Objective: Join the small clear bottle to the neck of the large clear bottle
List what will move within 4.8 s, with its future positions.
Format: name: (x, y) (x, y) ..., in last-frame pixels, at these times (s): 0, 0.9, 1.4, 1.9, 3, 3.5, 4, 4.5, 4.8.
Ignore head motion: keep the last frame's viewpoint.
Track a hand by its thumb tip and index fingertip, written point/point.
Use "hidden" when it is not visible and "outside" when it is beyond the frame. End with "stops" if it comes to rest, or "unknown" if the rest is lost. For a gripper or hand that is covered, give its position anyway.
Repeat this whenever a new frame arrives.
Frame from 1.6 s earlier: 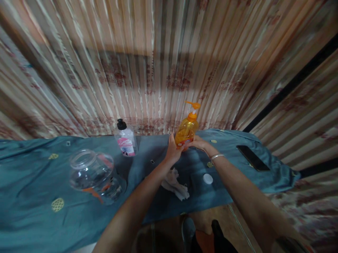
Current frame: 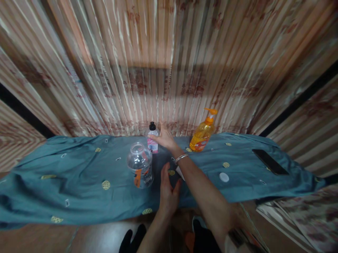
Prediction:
small clear bottle with pink label: (153, 140) (170, 163) (173, 166) stops
black bottle cap: (152, 126) (172, 143) (177, 146) (177, 146) (179, 147) (179, 146) (180, 146) stops
left hand: (178, 178)/(170, 164) (181, 175)/(159, 158) (182, 179)/(169, 162) unknown
right hand: (149, 137)/(157, 122) (162, 155)/(170, 144) (172, 149)/(174, 148) (174, 151)/(176, 144) (173, 151)/(178, 146) (174, 149)/(177, 146) (175, 150)/(177, 146) (176, 150)/(177, 148) (179, 151)/(176, 147)

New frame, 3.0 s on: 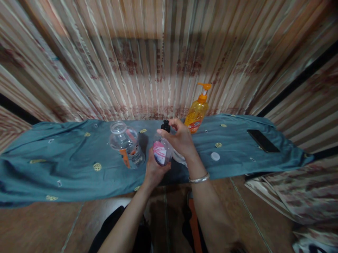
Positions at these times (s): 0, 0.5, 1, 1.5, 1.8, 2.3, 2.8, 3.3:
black bottle cap: (166, 126) (165, 125) (166, 126) (168, 125) (167, 125) (170, 124) (200, 140) (209, 152)
right hand: (158, 130)/(165, 126) (159, 129)/(163, 126) (160, 129)/(163, 126) (161, 129)/(163, 128) (163, 129)/(161, 126) (164, 128)/(167, 126) (198, 142)/(198, 137) (207, 153)/(210, 146)

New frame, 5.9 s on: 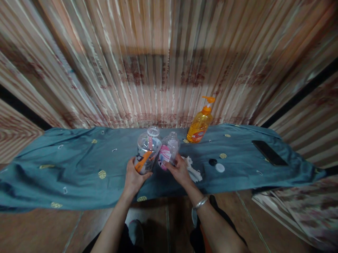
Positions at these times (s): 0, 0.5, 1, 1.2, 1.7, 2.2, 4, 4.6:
small clear bottle with pink label: (168, 153) (176, 149) (186, 150) (188, 144) (187, 151) stops
large clear bottle with orange label: (147, 152) (150, 151) (151, 151) (150, 150) (155, 153) (162, 157) (153, 160) (150, 159)
left hand: (151, 171)/(136, 157) (152, 171)/(139, 158) (153, 170)/(140, 159) (153, 170)/(139, 159) (155, 173)/(143, 161) (160, 180)/(148, 163) (132, 167)/(138, 163) (128, 164)/(133, 159)
right hand: (164, 162)/(167, 155) (171, 160)/(175, 154) (183, 158)/(185, 153) (183, 154)/(186, 149) (184, 162)/(188, 154) (184, 162)/(188, 153) (188, 162)/(189, 153) (190, 163)/(191, 153)

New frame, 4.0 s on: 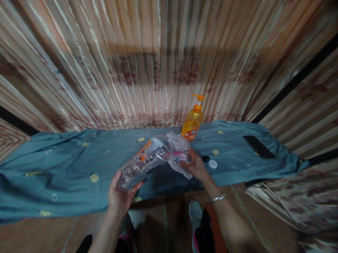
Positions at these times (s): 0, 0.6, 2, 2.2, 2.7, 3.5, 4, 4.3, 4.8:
large clear bottle with orange label: (145, 161) (141, 160) (129, 159) (129, 159) (129, 159) (127, 160) stops
left hand: (123, 169)/(130, 165) (118, 166)/(124, 161) (101, 165)/(110, 160) (100, 166)/(109, 161) (98, 165)/(108, 155) (93, 167)/(103, 156) (92, 168)/(100, 158) stops
right hand: (181, 161)/(182, 152) (183, 161)/(183, 151) (181, 160)/(183, 148) (179, 161)/(184, 145) (178, 159)/(183, 150) stops

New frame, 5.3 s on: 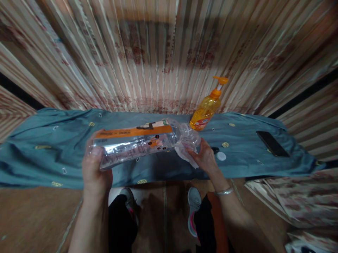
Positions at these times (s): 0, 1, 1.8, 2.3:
left hand: (102, 146)/(108, 135) (104, 147)/(104, 130) stops

